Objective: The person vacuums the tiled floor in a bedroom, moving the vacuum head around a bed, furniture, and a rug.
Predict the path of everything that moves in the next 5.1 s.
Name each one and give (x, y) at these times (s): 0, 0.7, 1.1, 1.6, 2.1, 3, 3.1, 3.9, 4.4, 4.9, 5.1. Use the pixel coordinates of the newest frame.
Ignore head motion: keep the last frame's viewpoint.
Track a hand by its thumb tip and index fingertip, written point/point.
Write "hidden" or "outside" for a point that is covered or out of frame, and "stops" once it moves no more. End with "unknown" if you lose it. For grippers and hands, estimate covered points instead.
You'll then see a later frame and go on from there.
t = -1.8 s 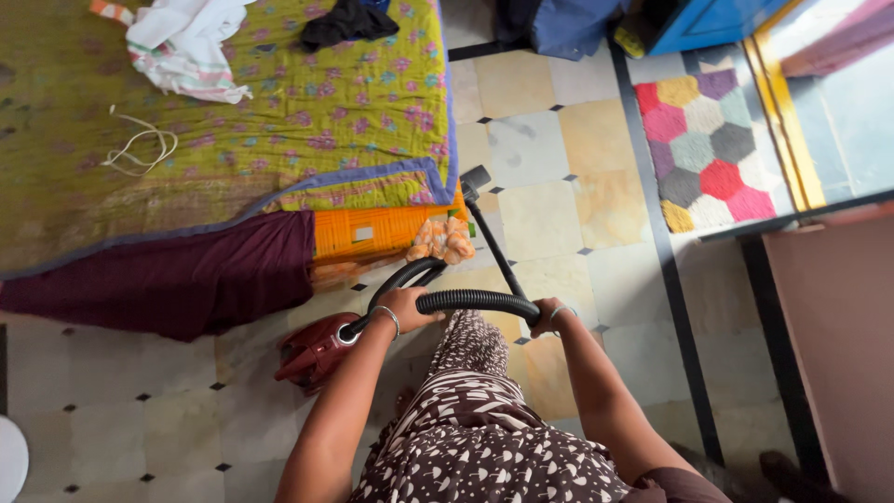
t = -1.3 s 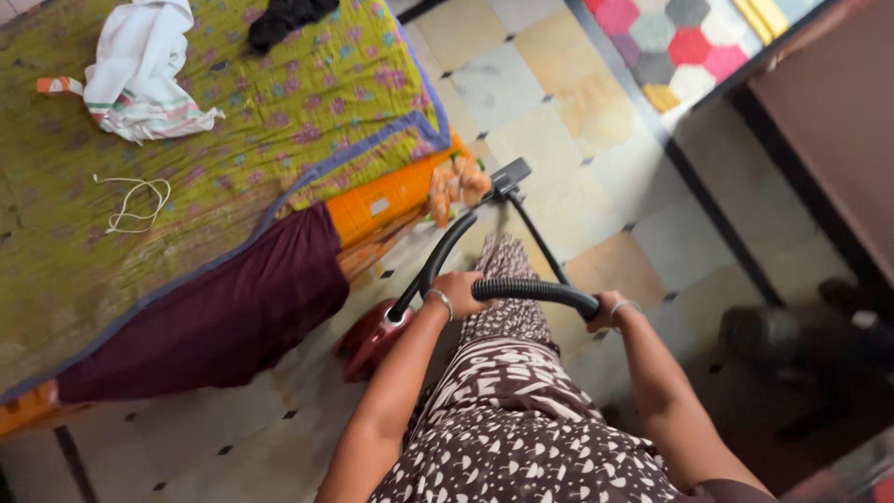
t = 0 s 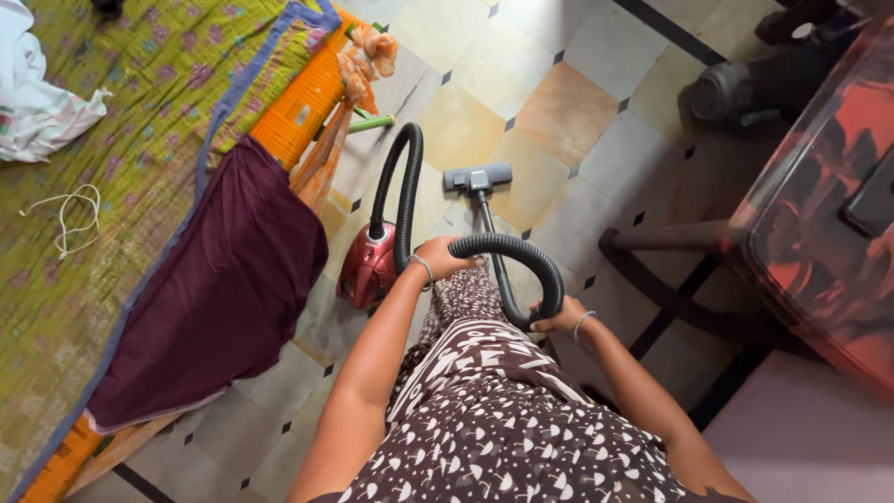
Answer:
red vacuum cleaner with black hose and wand: (510, 247) (465, 193) (466, 182) (477, 243) (476, 341) (453, 295) (456, 298) (442, 327) (454, 380) (424, 438) (435, 420)
left hand: (480, 266)/(468, 261) (430, 209)/(410, 205) (429, 195)/(410, 188) (435, 239)/(429, 225) (442, 323)/(445, 307) (401, 288)/(404, 272) (400, 287)/(409, 268) (425, 301)/(438, 296) (434, 359)/(444, 345) (414, 426)/(429, 416) (426, 409)/(438, 401)
right hand: (534, 330)/(534, 311) (484, 240)/(492, 232) (480, 214)/(492, 213) (495, 292)/(509, 286) (467, 410)/(486, 389) (455, 339)/(471, 337) (459, 347)/(480, 336) (402, 371)/(411, 375) (419, 410)/(430, 412) (373, 467)/(392, 460) (389, 435)/(408, 432)

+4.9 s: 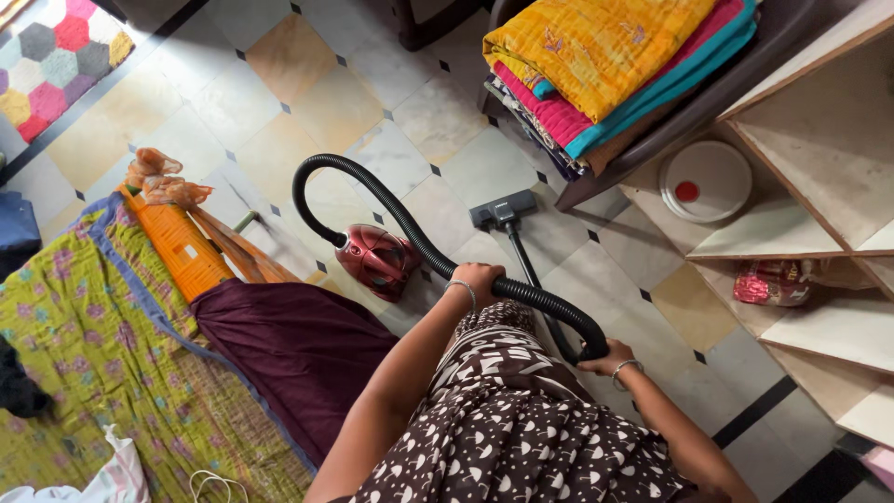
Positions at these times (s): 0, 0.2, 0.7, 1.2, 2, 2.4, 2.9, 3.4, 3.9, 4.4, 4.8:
red vacuum cleaner with black hose and wand: (538, 298) (520, 283) (481, 241) (500, 269) (511, 245) (509, 226) (475, 244) (449, 269) (471, 240) (488, 215) (486, 212)
left hand: (504, 299)/(499, 283) (483, 282)/(479, 269) (443, 265)/(426, 250) (461, 279)/(452, 261) (477, 259)/(465, 244) (476, 251)/(464, 231) (438, 267)/(426, 247) (397, 269)/(397, 249) (425, 234)/(418, 223) (442, 218)/(433, 204) (447, 213)/(436, 198)
right hand: (572, 365)/(580, 346) (541, 339)/(552, 321) (503, 251)/(517, 247) (516, 305)/(529, 302) (527, 250)/(537, 250) (536, 218)/(549, 216) (497, 255)/(509, 249) (457, 308)/(468, 301) (476, 275)/(486, 273) (503, 245)/(517, 246) (500, 246)/(511, 244)

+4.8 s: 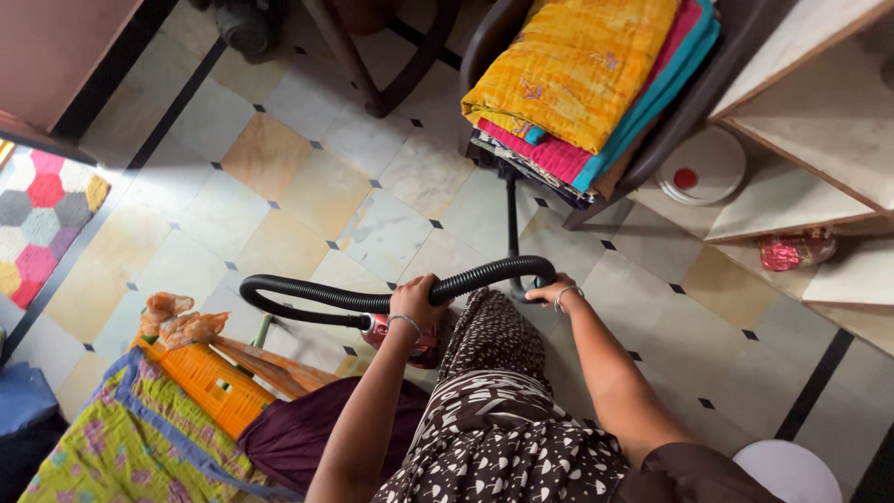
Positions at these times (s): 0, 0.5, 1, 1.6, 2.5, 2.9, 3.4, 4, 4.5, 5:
red vacuum cleaner with black hose and wand: (492, 272) (543, 302) (611, 351) (622, 306) (583, 244) (615, 262) (642, 235) (654, 197) (647, 196) (671, 219)
left hand: (452, 299)/(436, 288) (488, 318)/(484, 298) (562, 348)/(562, 329) (588, 310)/(577, 294) (544, 268)/(530, 240) (587, 273)/(572, 247) (617, 254)/(593, 229) (627, 219)/(599, 199) (621, 213)/(596, 192) (638, 229)/(617, 208)
right hand: (523, 294)/(534, 286) (573, 344)/(577, 330) (650, 430)/(666, 413) (628, 358)/(640, 353) (602, 270)/(616, 270) (616, 318)/(632, 326) (638, 276)/(650, 280) (656, 232)/(668, 237) (660, 236)/(675, 238) (669, 267)/(688, 277)

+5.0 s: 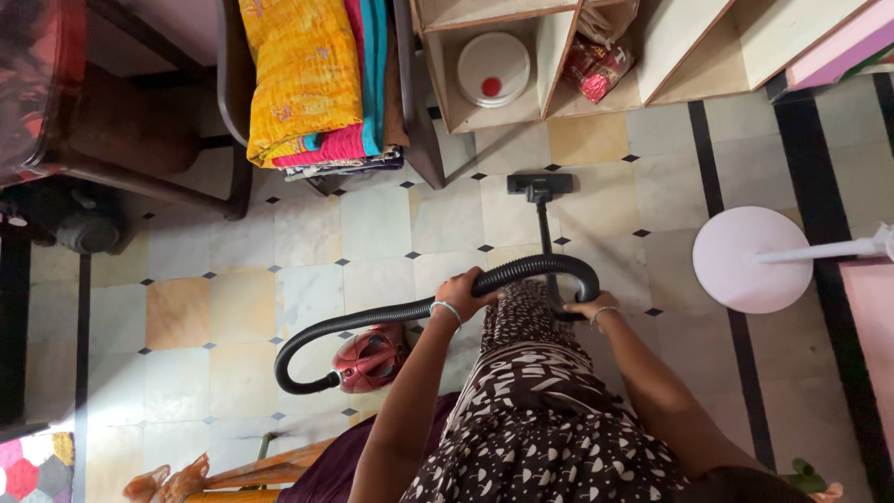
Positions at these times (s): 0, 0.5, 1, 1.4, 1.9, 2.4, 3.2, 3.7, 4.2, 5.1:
red vacuum cleaner with black hose and wand: (534, 265) (573, 246) (595, 246) (589, 255) (600, 286) (620, 280) (616, 282) (651, 270) (677, 272) (637, 258)
left hand: (504, 297)/(481, 283) (555, 280)/(526, 256) (580, 284)/(549, 273) (574, 293)/(543, 279) (576, 316)/(560, 297) (596, 309)/(575, 297) (598, 316)/(570, 305) (635, 305)/(604, 291) (652, 300)/(626, 285) (608, 288)/(584, 275)
right hand: (557, 303)/(580, 300) (597, 280)/(612, 279) (614, 272)/(624, 264) (613, 280)/(624, 271) (622, 321)/(642, 319) (644, 314)/(661, 311) (640, 306)/(655, 298) (683, 300)/(703, 288) (703, 310)/(721, 307) (669, 286)/(687, 281)

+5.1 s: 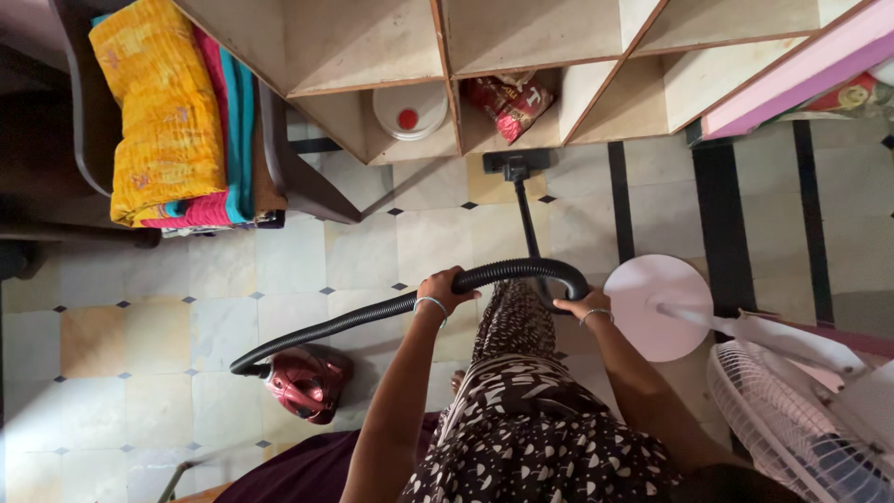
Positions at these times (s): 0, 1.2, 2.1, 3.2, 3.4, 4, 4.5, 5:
red vacuum cleaner with black hose and wand: (520, 267) (523, 214) (519, 173) (496, 279) (496, 302) (496, 272) (540, 243) (608, 262)
left hand: (481, 297)/(463, 281) (483, 232)/(467, 217) (472, 211)/(452, 202) (443, 317)/(424, 301) (443, 342)/(427, 324) (455, 325)/(432, 313) (494, 296)/(473, 276) (554, 310)/(539, 280)
right hand: (551, 299)/(572, 295) (548, 258)/(564, 249) (563, 214)/(584, 212) (570, 304)/(568, 277) (577, 316)/(565, 289) (572, 264)/(558, 243) (622, 233)/(604, 209) (711, 257)/(690, 233)

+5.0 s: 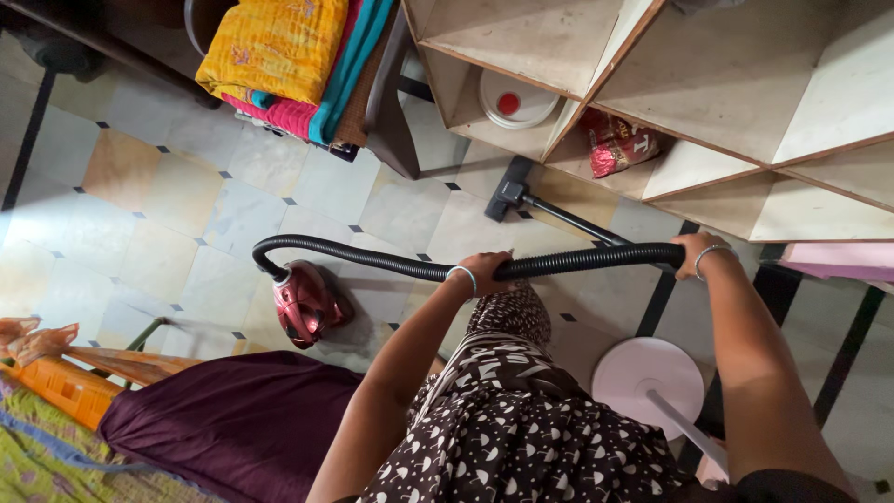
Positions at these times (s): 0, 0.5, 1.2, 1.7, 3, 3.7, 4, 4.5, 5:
red vacuum cleaner with black hose and wand: (580, 260) (546, 250) (499, 225) (630, 248) (477, 290) (375, 389) (363, 362) (373, 300) (375, 262)
left hand: (513, 290)/(510, 259) (479, 287)/(472, 263) (441, 270)/(430, 247) (565, 275)/(557, 250) (409, 318)/(400, 299) (302, 401)/(299, 384) (293, 384)/(290, 372) (303, 327)/(303, 319) (317, 300)/(311, 288)
right hand: (679, 281)/(671, 252) (634, 266)/(624, 235) (583, 230)/(574, 206) (730, 273)/(721, 237) (525, 330)/(540, 318) (460, 410)/(452, 389) (449, 367)/(438, 348) (451, 284)/(439, 268) (442, 239)/(429, 224)

